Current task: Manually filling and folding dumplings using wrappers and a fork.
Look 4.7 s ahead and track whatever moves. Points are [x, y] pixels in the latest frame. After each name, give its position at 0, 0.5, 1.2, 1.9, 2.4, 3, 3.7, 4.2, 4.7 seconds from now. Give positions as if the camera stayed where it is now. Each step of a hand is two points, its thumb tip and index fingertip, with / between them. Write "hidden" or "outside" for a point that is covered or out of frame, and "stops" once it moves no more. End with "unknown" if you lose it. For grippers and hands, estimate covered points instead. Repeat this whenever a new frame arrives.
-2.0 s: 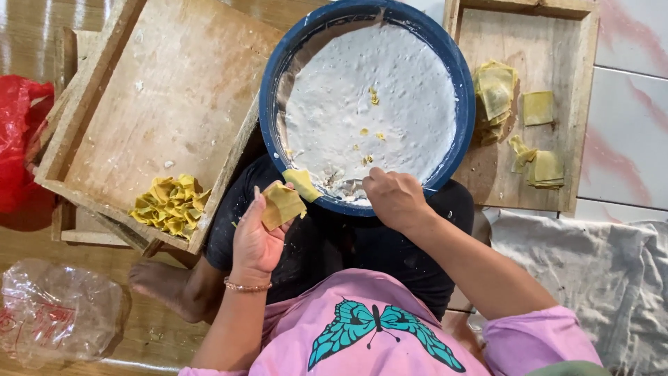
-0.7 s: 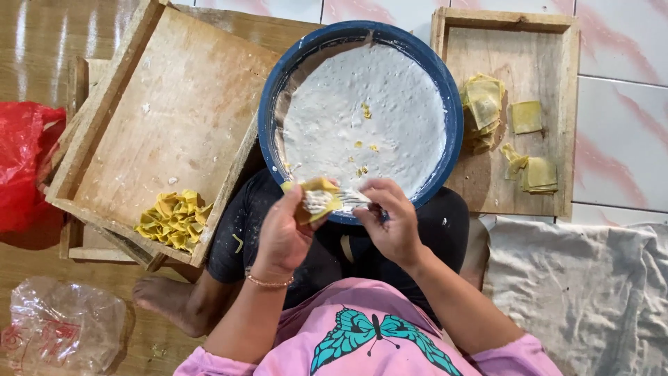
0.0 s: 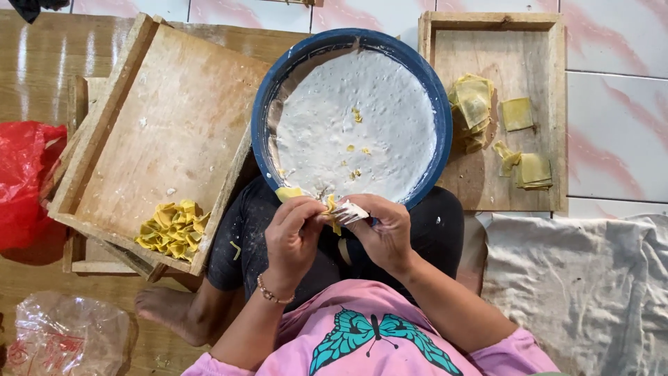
metal fork: [358, 213] [365, 202] [391, 188] [338, 193] [352, 165] [365, 185] [383, 174] [384, 150] [374, 150]
yellow dumpling wrapper: [329, 213] [328, 209] [176, 217] [125, 226] stops
small stack of yellow dumpling wrappers: [289, 194] [289, 194] [289, 194] [289, 194] [291, 203] [294, 205] [296, 204] [268, 192] [251, 189]
left hand: [328, 214]/[326, 207] [321, 205]/[323, 210] [194, 222]/[190, 214] [165, 215]/[163, 200] [290, 195]/[277, 195] [297, 199]/[282, 205] [293, 196]/[285, 205] [262, 192]/[264, 201] [250, 188]/[248, 195]
right hand: [331, 214]/[338, 209] [332, 207]/[334, 192] [371, 202]/[374, 203] [351, 194]/[350, 197] [339, 177]/[337, 186] [355, 190]/[356, 194] [386, 181]/[391, 186] [382, 161]/[383, 165] [370, 164]/[368, 164]

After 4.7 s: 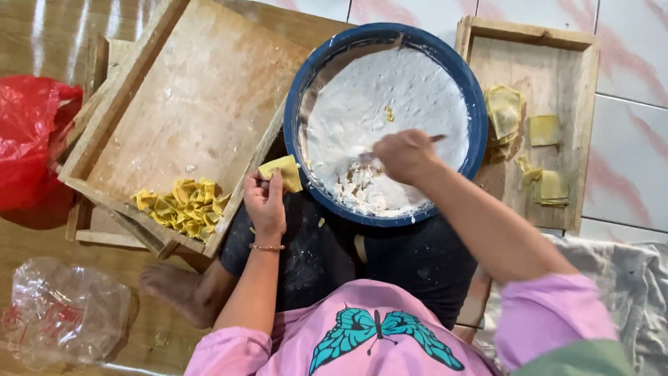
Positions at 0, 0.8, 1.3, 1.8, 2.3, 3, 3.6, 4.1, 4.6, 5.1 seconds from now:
metal fork: [399, 148] [408, 177] [425, 174] [382, 201] [404, 189] [404, 159] [373, 168] [406, 183] [419, 154] [430, 146]
left hand: [272, 173]/[269, 179] [273, 173]/[263, 178] [272, 174]/[263, 179] [277, 173]/[267, 178] [277, 171]/[267, 178] [282, 173]/[273, 180] [276, 177]/[267, 171] [275, 174]/[262, 163] [273, 177]/[272, 175] [271, 176]/[267, 176]
right hand: [393, 162]/[391, 162] [397, 186]/[392, 193] [420, 178]/[420, 184] [375, 198]/[377, 209] [389, 195]/[394, 199] [395, 167]/[394, 166] [368, 167]/[368, 172] [397, 187]/[399, 189] [409, 153]/[412, 153] [413, 146]/[419, 151]

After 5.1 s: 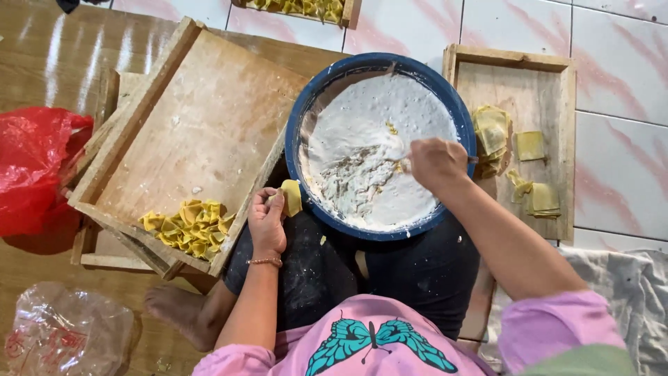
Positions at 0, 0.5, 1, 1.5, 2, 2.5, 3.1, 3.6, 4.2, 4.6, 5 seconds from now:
metal fork: [426, 161] [430, 171] [425, 162] [431, 172] [420, 170] [397, 196] [407, 193] [364, 201] [349, 181] [349, 172] [350, 175]
small stack of yellow dumpling wrappers: [290, 197] [284, 201] [283, 202] [307, 193] [282, 223] [364, 208] [376, 189] stops
left hand: [277, 194]/[273, 194] [271, 194]/[267, 196] [273, 194]/[270, 194] [304, 190]/[292, 168] [285, 213]/[277, 201] [367, 211]/[361, 184] [292, 231]/[282, 206] [184, 230]/[176, 220] [68, 273]/[52, 273] [158, 256]/[139, 258] [167, 314]/[164, 310]
right hand: [411, 161]/[416, 166] [416, 179]/[417, 180] [385, 165]/[395, 172] [424, 169]/[420, 177] [412, 178]/[420, 185] [382, 208]/[388, 192] [397, 206]/[400, 197] [372, 206]/[367, 197] [357, 189]/[353, 182] [351, 180]/[353, 170] [352, 181]/[352, 171]

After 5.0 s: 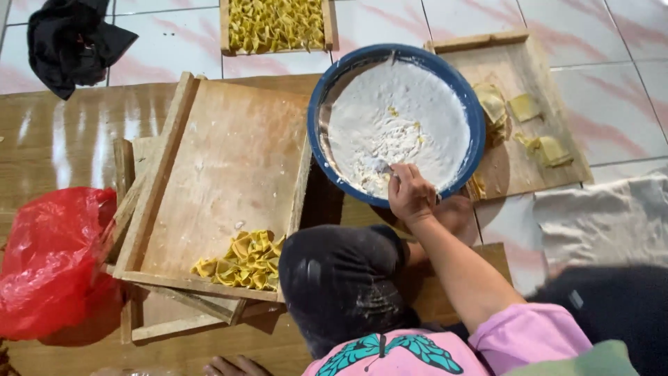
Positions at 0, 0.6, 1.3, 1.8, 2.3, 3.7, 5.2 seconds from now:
metal fork: [390, 171] [391, 175] [448, 173] [446, 216] [407, 215] [418, 198] [394, 196]
blue basin of white filling: [397, 125] [397, 125] [399, 129] [407, 167] [426, 170] [411, 161] [411, 161]
small stack of yellow dumpling wrappers: [406, 184] [406, 184] [406, 184] [406, 184] hidden [317, 229] [308, 210]
left hand: [244, 365]/[239, 362] [238, 352]/[220, 352] [367, 193]/[349, 199] [412, 242]/[396, 240] [434, 256]/[407, 221] [326, 230]/[321, 220] [314, 207]/[311, 198]
right hand: [394, 177]/[391, 167] [399, 180]/[397, 172] [443, 177]/[445, 173] [437, 213]/[439, 208] [411, 228]/[411, 224] [427, 194]/[432, 199] [411, 200]/[410, 201]

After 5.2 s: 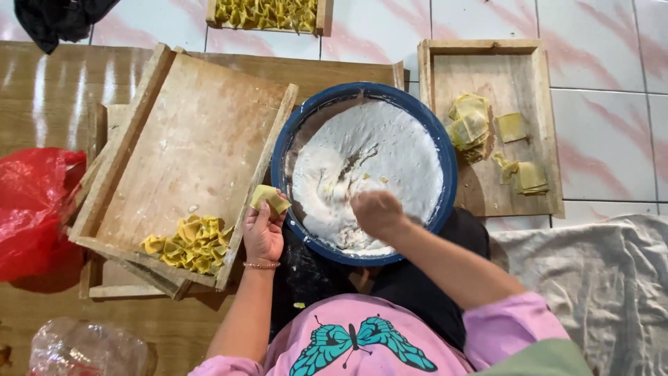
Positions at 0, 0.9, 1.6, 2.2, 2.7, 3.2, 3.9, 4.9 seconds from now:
metal fork: [355, 198] [411, 209] [399, 176] [399, 169] [386, 213] [394, 168] [387, 208] [395, 170]
right hand: [370, 205]/[370, 205] [419, 217]/[420, 222] [397, 183]/[403, 187] [407, 165]/[411, 175] [401, 219]/[404, 235] [400, 188]/[405, 194] [393, 208]/[396, 213] [404, 185]/[403, 185]

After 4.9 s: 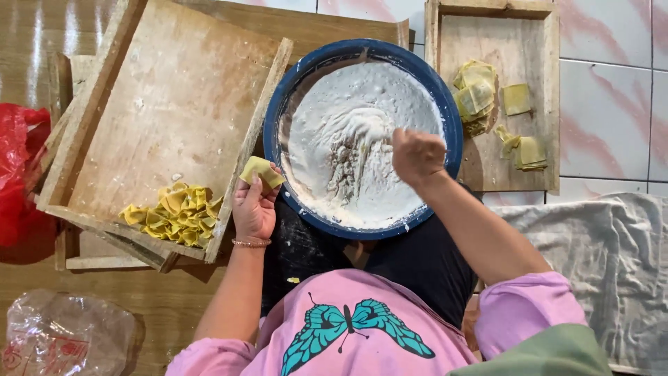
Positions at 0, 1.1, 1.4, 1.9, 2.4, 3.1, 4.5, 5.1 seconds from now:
metal fork: [394, 141] [384, 125] [364, 173] [345, 196] [347, 163] [367, 178] [329, 166] [359, 177]
right hand: [402, 158]/[401, 157] [401, 133]/[401, 132] [374, 180]/[375, 182] [355, 199]/[355, 203] [359, 178]/[359, 179] [382, 181]/[380, 183] [342, 171]/[338, 170] [377, 180]/[375, 182]

